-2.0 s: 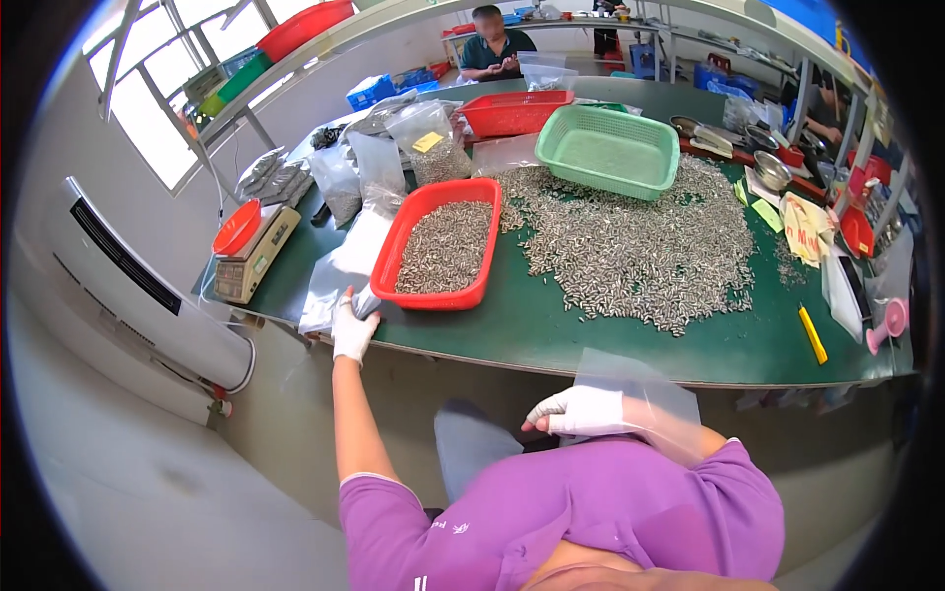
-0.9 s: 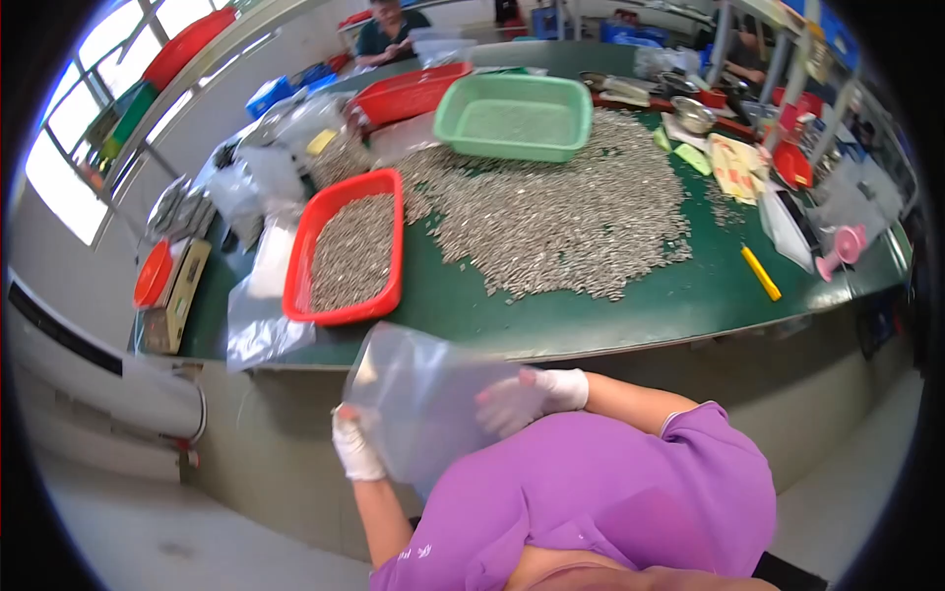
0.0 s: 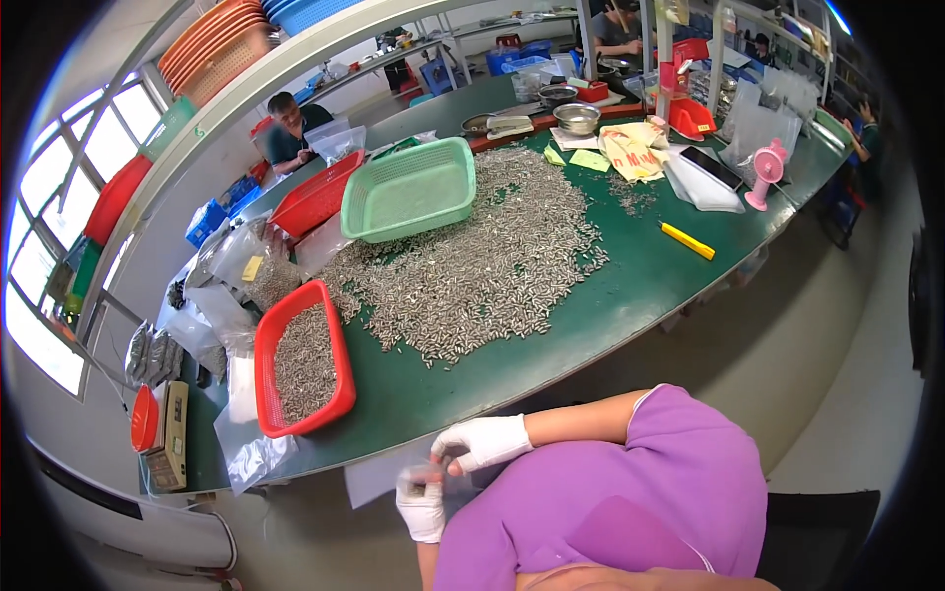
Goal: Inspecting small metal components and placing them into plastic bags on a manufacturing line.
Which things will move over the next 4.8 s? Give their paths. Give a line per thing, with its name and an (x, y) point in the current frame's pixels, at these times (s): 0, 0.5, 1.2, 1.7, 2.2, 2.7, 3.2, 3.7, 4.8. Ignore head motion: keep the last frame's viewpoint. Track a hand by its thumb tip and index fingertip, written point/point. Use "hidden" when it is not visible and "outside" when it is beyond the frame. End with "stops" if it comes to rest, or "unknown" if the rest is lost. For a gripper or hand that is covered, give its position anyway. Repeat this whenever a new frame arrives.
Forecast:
clear plastic bag: (391, 471) (423, 490) (447, 462) (462, 444) (541, 428) (524, 439) (532, 431) (531, 428) (537, 444)
clear plastic bag: (254, 448) (254, 448) (254, 448) (254, 448) (254, 448) (254, 448) (241, 453) (331, 519) (333, 386)
left hand: (429, 473)/(421, 474) (466, 477)/(458, 479) (472, 465)/(471, 466) (498, 449)/(497, 447) (426, 449)/(441, 459) (313, 453)/(277, 437) (273, 456)/(273, 457) (241, 536)/(287, 528) (269, 424)/(275, 420)
right hand: (452, 476)/(430, 456) (466, 472)/(460, 470) (472, 476)/(471, 471) (471, 474)/(463, 476) (528, 468)/(517, 468) (500, 490)/(487, 490) (504, 469)/(491, 471) (489, 490)/(476, 494) (503, 461)/(491, 462)

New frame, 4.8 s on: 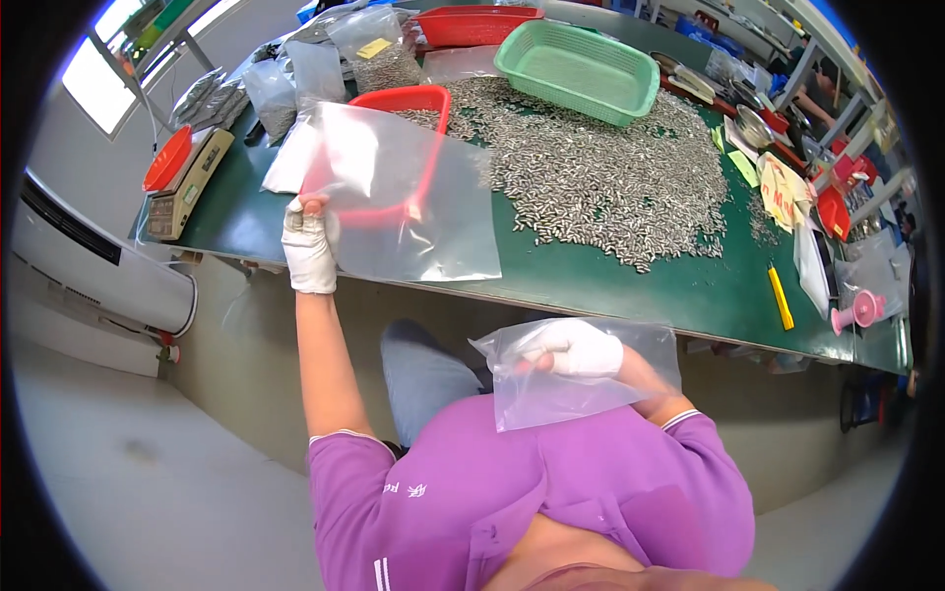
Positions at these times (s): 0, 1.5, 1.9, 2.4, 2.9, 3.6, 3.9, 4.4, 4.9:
clear plastic bag: (576, 372) (341, 231) (648, 256) (530, 339) (505, 139) (376, 347) (449, 285) (499, 257) (552, 336)
clear plastic bag: (402, 195) (267, 340) (411, 295) (243, 274) (277, 299) (200, 431) (249, 382) (321, 372) (414, 239)
left hand: (311, 201)/(319, 200) (245, 382)/(251, 386) (277, 298)/(319, 287) (190, 324)/(193, 315) (210, 356)/(207, 328) (191, 471)/(173, 459) (201, 431)/(192, 426) (220, 408)/(231, 407) (348, 228)/(354, 224)
right hand: (537, 369)/(519, 362) (269, 225)/(264, 225) (627, 216)/(614, 190) (484, 320)/(469, 313) (441, 96)/(420, 103) (302, 366)/(301, 372) (382, 250)/(372, 252) (451, 221)/(425, 221) (509, 344)/(499, 319)

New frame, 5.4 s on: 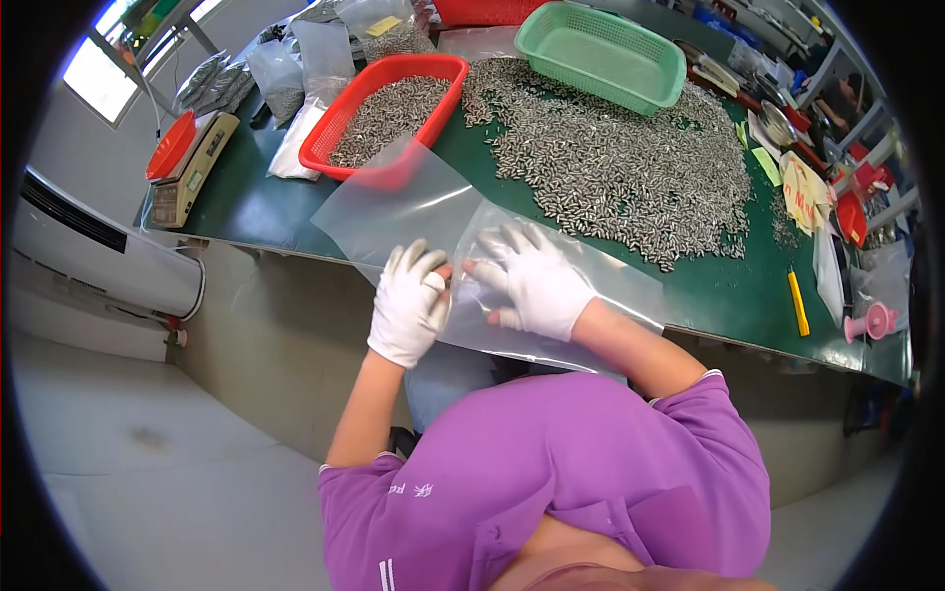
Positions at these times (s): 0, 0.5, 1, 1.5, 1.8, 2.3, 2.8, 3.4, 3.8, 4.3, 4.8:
clear plastic bag: (546, 295) (535, 317) (544, 329) (541, 296) (522, 283) (516, 271) (512, 278) (506, 276) (491, 290) (492, 294) (508, 286)
clear plastic bag: (402, 214) (414, 210) (422, 210) (397, 227) (371, 238) (355, 247) (362, 251) (352, 259) (361, 263) (362, 261) (368, 257)
left hand: (442, 289)/(443, 258) (452, 273)/(442, 264) (456, 252)/(453, 248) (435, 290)/(437, 256) (458, 286)/(461, 244) (484, 257)/(481, 233) (479, 260)/(473, 236) (512, 309)/(518, 286) (410, 323)/(452, 293) (410, 303)/(440, 274) (420, 307)/(447, 282)
right hand: (497, 314)/(472, 260) (521, 385)/(476, 326) (521, 401)/(483, 332) (478, 334)/(461, 266) (460, 268)/(455, 224) (466, 280)/(447, 241) (481, 285)/(465, 252) (468, 290)/(440, 258) (463, 311)/(421, 282) (462, 334)/(431, 324) (462, 278)/(443, 238)

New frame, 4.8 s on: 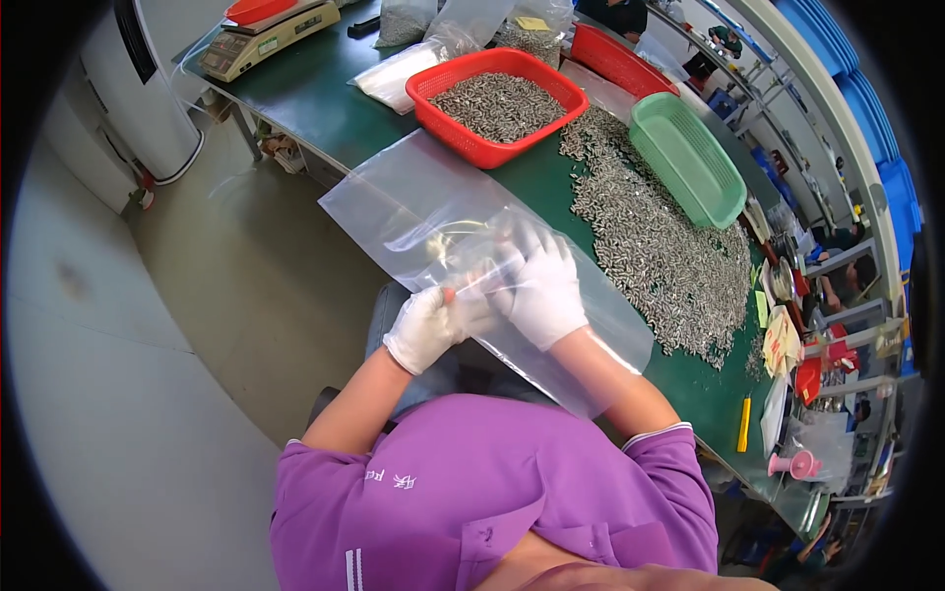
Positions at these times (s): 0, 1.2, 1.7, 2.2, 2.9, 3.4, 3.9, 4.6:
clear plastic bag: (543, 307) (496, 289) (439, 254) (452, 211) (248, 257) (266, 326) (240, 181) (417, 109)
clear plastic bag: (421, 214) (388, 221) (389, 202) (445, 199) (248, 257) (266, 326) (240, 181) (417, 109)
red plastic basket of metal parts: (496, 106) (496, 106) (496, 106) (496, 106) (496, 106) (503, 115) (521, 187) (548, 206)
left hand: (450, 287)/(482, 277) (377, 268)/(433, 247) (354, 321)/(429, 258) (413, 311)/(433, 249) (191, 318)/(185, 289) (201, 312)/(202, 288) (126, 66)/(219, 28) (350, 114)/(351, 92)
right hand: (502, 280)/(506, 235) (437, 274)/(435, 240) (357, 281)/(339, 208) (370, 194)/(369, 126) (332, 346)/(303, 334) (479, 170)/(474, 163) (565, 258)/(577, 260) (635, 217)/(638, 186)

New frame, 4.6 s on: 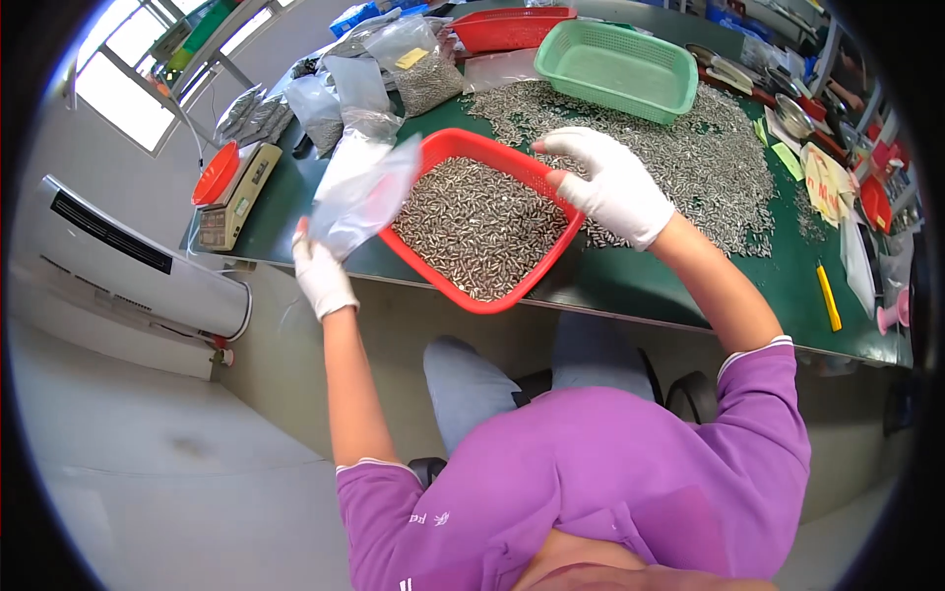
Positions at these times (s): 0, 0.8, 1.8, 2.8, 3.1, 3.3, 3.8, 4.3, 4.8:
clear plastic bag: (365, 199) (321, 50) (439, 99) (456, 111) (441, 109) (444, 114) (466, 113) (454, 112) (455, 112)
clear plastic bag: (365, 199) (321, 50) (439, 99) (456, 111) (441, 109) (444, 114) (466, 113) (454, 112) (455, 112)
red plastic basket of metal parts: (480, 222) (462, 214) (517, 265) (486, 281) (482, 280) (479, 285) stops
left hand: (319, 237)/(311, 219) (278, 123)/(255, 106) (416, 162)/(416, 163) (420, 172)/(417, 175) (408, 184)/(411, 180) (406, 194)/(412, 187) (426, 168)/(425, 172) (415, 178)/(423, 188) (425, 192)/(428, 192)
right hand: (555, 180)/(545, 149) (395, 28)/(377, 16) (492, 138)/(503, 142) (501, 149)/(513, 160) (491, 156)/(499, 161) (490, 167)/(498, 170) (499, 156)/(503, 168) (497, 161)/(503, 170) (488, 169)/(495, 178)

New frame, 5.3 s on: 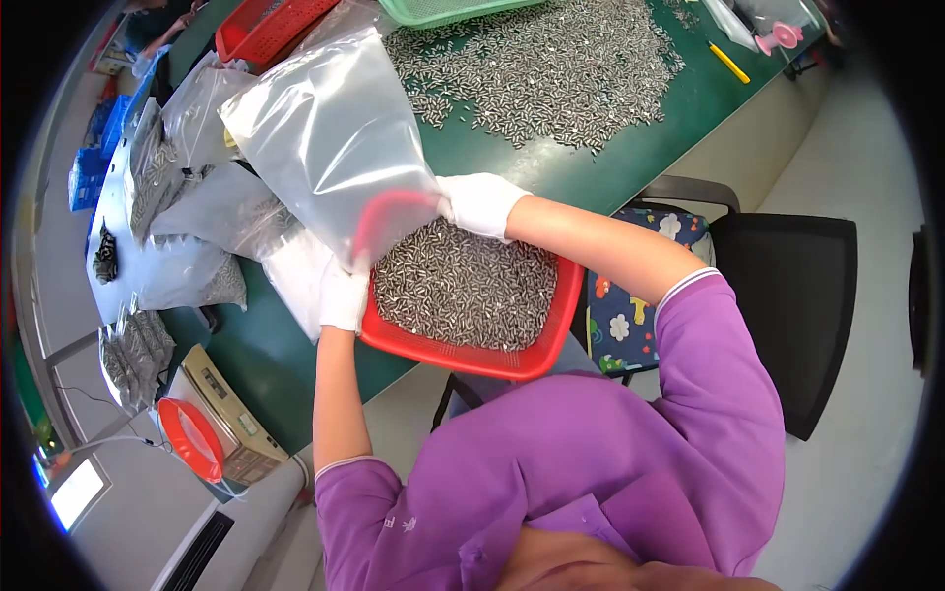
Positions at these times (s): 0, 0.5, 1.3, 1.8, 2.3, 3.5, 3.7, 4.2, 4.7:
clear plastic bag: (337, 145) (335, 130) (381, 168) (408, 198) (412, 195) (408, 197) (398, 188) (382, 165) (386, 173)
clear plastic bag: (337, 145) (335, 130) (381, 168) (408, 198) (412, 195) (408, 197) (398, 188) (382, 165) (386, 173)
red plastic basket of metal parts: (467, 287) (460, 284) (464, 312) (493, 309) (498, 301) (524, 335) (519, 333) (524, 281) (609, 195)
left hand: (366, 244)/(355, 236) (347, 245)/(328, 223) (357, 254)/(358, 254) (382, 260)/(385, 268) (398, 265)/(394, 277) (392, 280)/(390, 290) (377, 261)/(378, 278) (338, 211)/(351, 222) (319, 192)/(352, 212)
right hand: (440, 202)/(444, 197) (432, 199)/(432, 190) (448, 226)/(454, 221) (458, 235)/(479, 230) (479, 229)/(489, 229) (490, 228)/(516, 229) (483, 209)/(516, 213) (466, 141)/(495, 150) (591, 96)/(595, 101)

